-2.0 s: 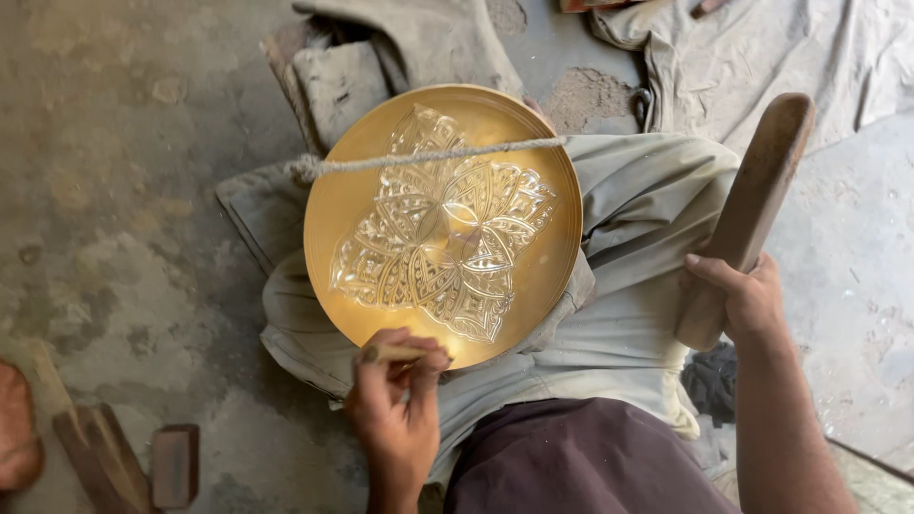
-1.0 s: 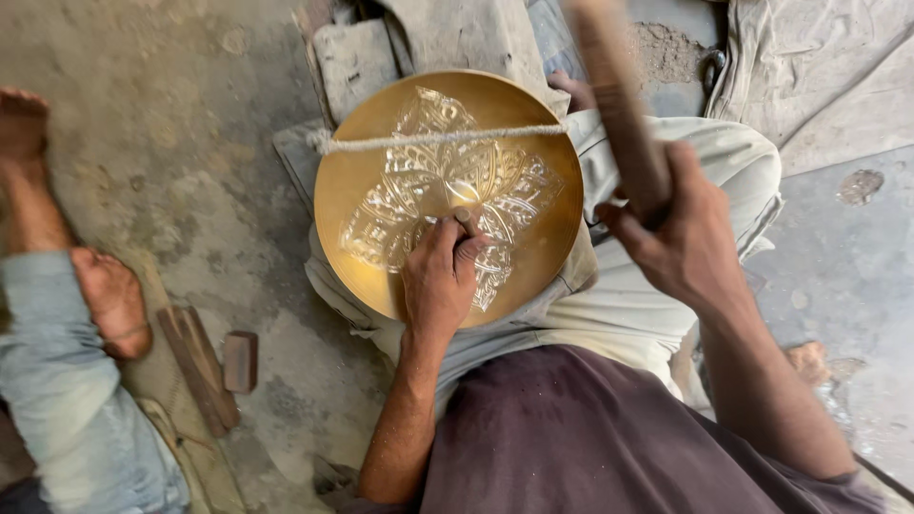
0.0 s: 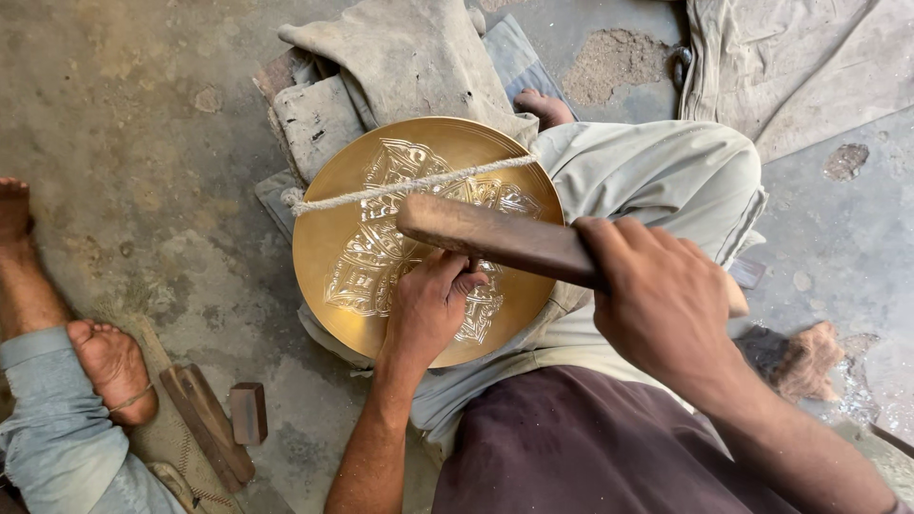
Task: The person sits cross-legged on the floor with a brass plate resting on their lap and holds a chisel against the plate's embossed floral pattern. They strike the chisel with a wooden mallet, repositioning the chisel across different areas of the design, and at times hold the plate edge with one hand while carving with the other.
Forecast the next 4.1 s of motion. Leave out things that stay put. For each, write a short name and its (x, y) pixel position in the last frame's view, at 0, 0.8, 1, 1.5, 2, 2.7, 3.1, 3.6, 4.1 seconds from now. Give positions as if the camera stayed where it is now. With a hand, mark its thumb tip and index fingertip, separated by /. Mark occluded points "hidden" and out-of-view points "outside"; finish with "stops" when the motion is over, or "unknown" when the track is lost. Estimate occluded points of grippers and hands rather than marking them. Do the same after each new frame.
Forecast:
long wooden mallet stick: (564, 254) (553, 244) (547, 200) (539, 230) (561, 227) (545, 197) (548, 209) (577, 224) (544, 179)
right hand: (597, 271)/(587, 227) (591, 267)/(591, 221) (581, 244)/(592, 189) (588, 244)/(580, 218) (587, 274)/(600, 236) (553, 266)/(577, 201) (577, 258)/(578, 205) (588, 272)/(611, 228) (563, 251)/(588, 191)

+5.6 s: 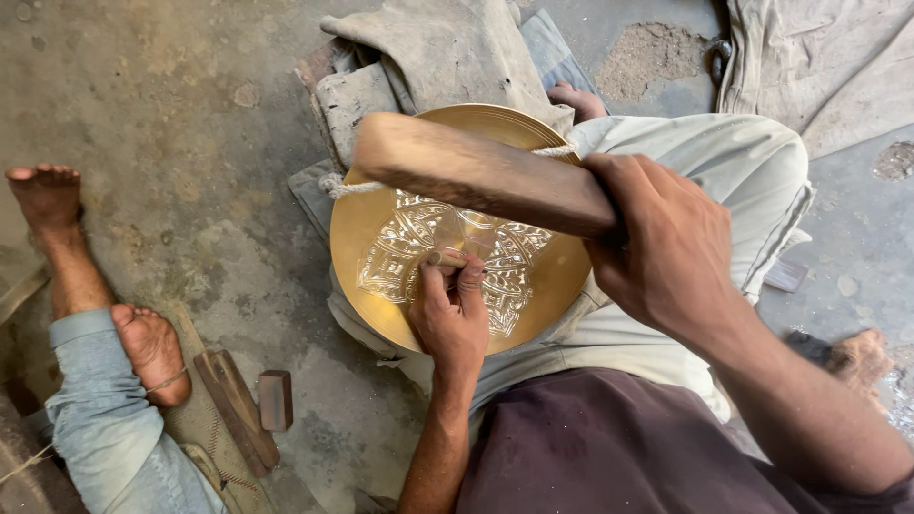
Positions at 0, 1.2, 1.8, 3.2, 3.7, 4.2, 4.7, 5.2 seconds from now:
long wooden mallet stick: (536, 190) (496, 199) (550, 203) (632, 215) (584, 210) (570, 230) (587, 250) (591, 171)
small engraving chisel: (450, 260) (462, 257) (483, 251) (513, 250) (462, 242) (472, 254) (493, 248) (478, 242)
left hand: (475, 260)/(465, 266) (491, 261)/(475, 259) (502, 263)/(490, 248) (499, 264)/(513, 240) (485, 250)/(469, 246) (493, 258)/(476, 250) (479, 260)/(494, 243) (493, 257)/(480, 237)
right hand: (586, 231)/(589, 165) (564, 223)/(539, 165) (602, 237)/(591, 179) (629, 269)/(650, 222) (597, 272)/(617, 218) (590, 234)/(589, 196) (605, 277)/(622, 232) (568, 258)/(604, 213)

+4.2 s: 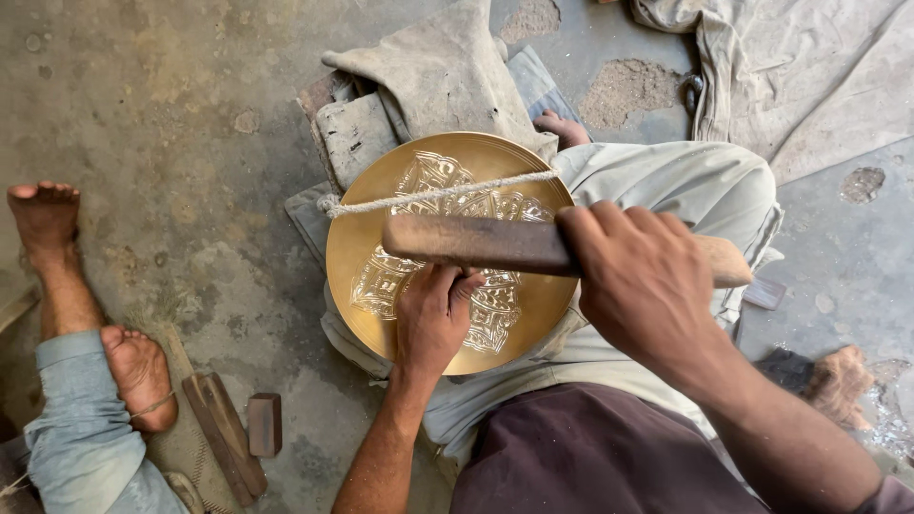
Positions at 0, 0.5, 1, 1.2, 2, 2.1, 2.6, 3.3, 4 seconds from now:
long wooden mallet stick: (557, 248) (575, 268) (576, 193) (554, 242) (565, 198) (558, 252) (558, 231) (563, 260) (654, 215)
small engraving chisel: (464, 273) (484, 267) (469, 261) (472, 265) (473, 258) (473, 262) (497, 264) (486, 271) (501, 256)
left hand: (484, 277)/(468, 269) (471, 279)/(486, 262) (485, 276)/(471, 256) (487, 275)/(475, 257) (487, 273)/(474, 253) (488, 276)/(476, 257) (478, 279)/(505, 243) (481, 278)/(491, 266) (491, 265)/(502, 252)
right hand: (576, 252)/(575, 216) (592, 294)/(607, 251) (556, 276)/(590, 233) (586, 257)/(588, 215) (561, 269)/(594, 218) (577, 266)/(590, 235) (571, 278)/(592, 237) (580, 282)/(593, 237) (604, 281)/(647, 235)

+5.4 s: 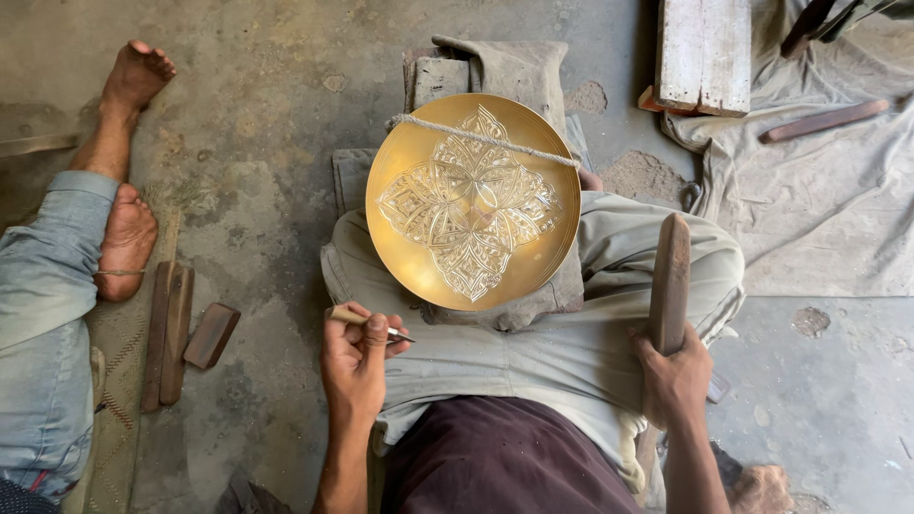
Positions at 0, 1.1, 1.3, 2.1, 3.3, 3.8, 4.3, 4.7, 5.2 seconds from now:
long wooden mallet stick: (667, 314) (639, 251) (576, 207) (545, 196) (541, 198) (583, 207) (644, 264) (677, 272) (615, 264)
small engraving chisel: (368, 324) (444, 246) (448, 241) (454, 249) (452, 296) (483, 272) (515, 246) (533, 254) (473, 228)
left hand: (379, 316)/(372, 314) (468, 246)/(458, 248) (475, 245)/(464, 249) (475, 251)/(466, 252) (471, 271)/(457, 298) (474, 272)/(468, 283) (510, 253)/(513, 243) (510, 262)/(534, 243) (490, 240)/(482, 230)
right hand: (636, 330)/(654, 318) (618, 285)/(653, 253) (597, 219)/(599, 169) (561, 195)/(548, 162) (546, 185)/(526, 153) (553, 197)/(546, 181) (656, 286)/(665, 247) (625, 316)/(661, 289) (632, 293)/(644, 247)

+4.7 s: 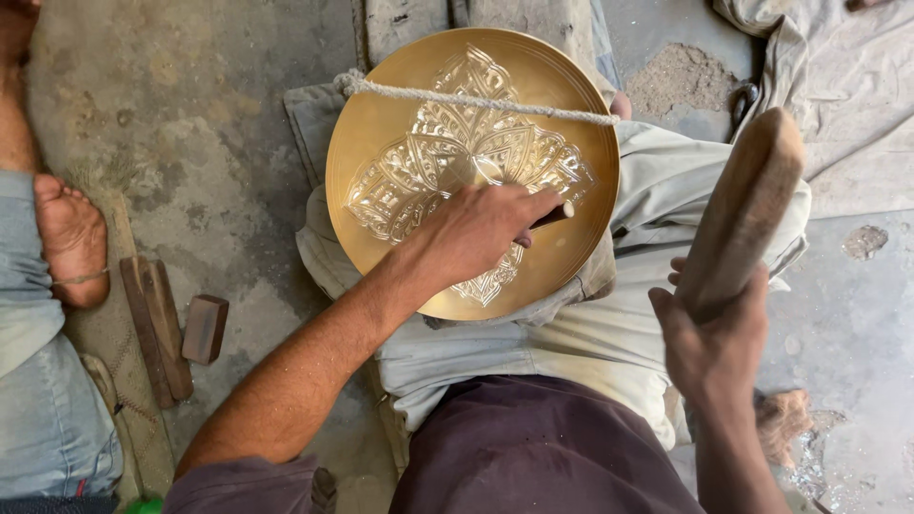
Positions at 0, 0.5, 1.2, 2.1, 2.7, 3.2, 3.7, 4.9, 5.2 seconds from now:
long wooden mallet stick: (731, 236) (654, 229) (616, 178) (634, 151) (695, 218) (663, 312) (716, 292) (661, 169) (693, 154)
small engraving chisel: (550, 216) (477, 204) (474, 228) (487, 220) (528, 231) (553, 262) (556, 253) (500, 222) (496, 222)
left hand: (523, 228)/(550, 202) (500, 219)/(487, 207) (501, 235)/(485, 233) (513, 239)/(490, 233) (524, 249)/(522, 228) (530, 254)/(550, 259) (532, 254)/(554, 247) (518, 241)/(504, 223) (518, 243)/(500, 230)
right hand: (664, 290)/(709, 255) (674, 264)/(692, 208) (593, 170)/(581, 127) (639, 185)/(642, 131) (663, 260)/(679, 230) (642, 335)/(673, 310) (640, 317)/(686, 292) (680, 206)/(670, 160) (657, 221)/(687, 167)

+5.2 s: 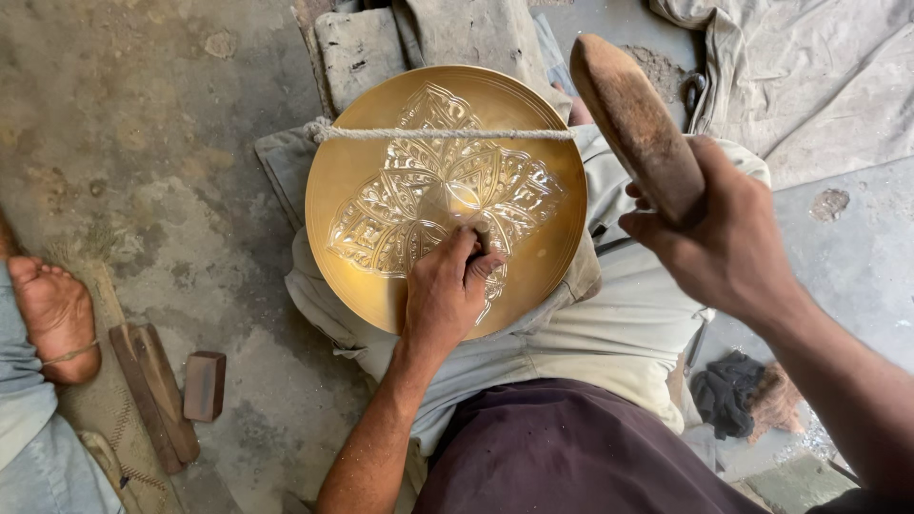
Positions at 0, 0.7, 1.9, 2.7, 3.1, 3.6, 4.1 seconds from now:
long wooden mallet stick: (654, 150) (657, 136) (656, 150) (564, 194) (529, 185) (637, 213) (658, 261)
small engraving chisel: (480, 238) (481, 240) (456, 254) (463, 264) (456, 263) (510, 243) (527, 247)
left hand: (504, 255)/(485, 245) (505, 254)/(485, 245) (489, 258)/(471, 260) (491, 264)/(475, 267) (486, 264)/(471, 267) (508, 258)/(504, 244) (511, 258)/(526, 239)
right hand: (632, 217)/(651, 162) (632, 198)/(652, 153) (658, 186)/(690, 132) (585, 165)/(561, 146) (579, 182)/(560, 146) (663, 231)/(649, 207) (649, 273)/(660, 239)

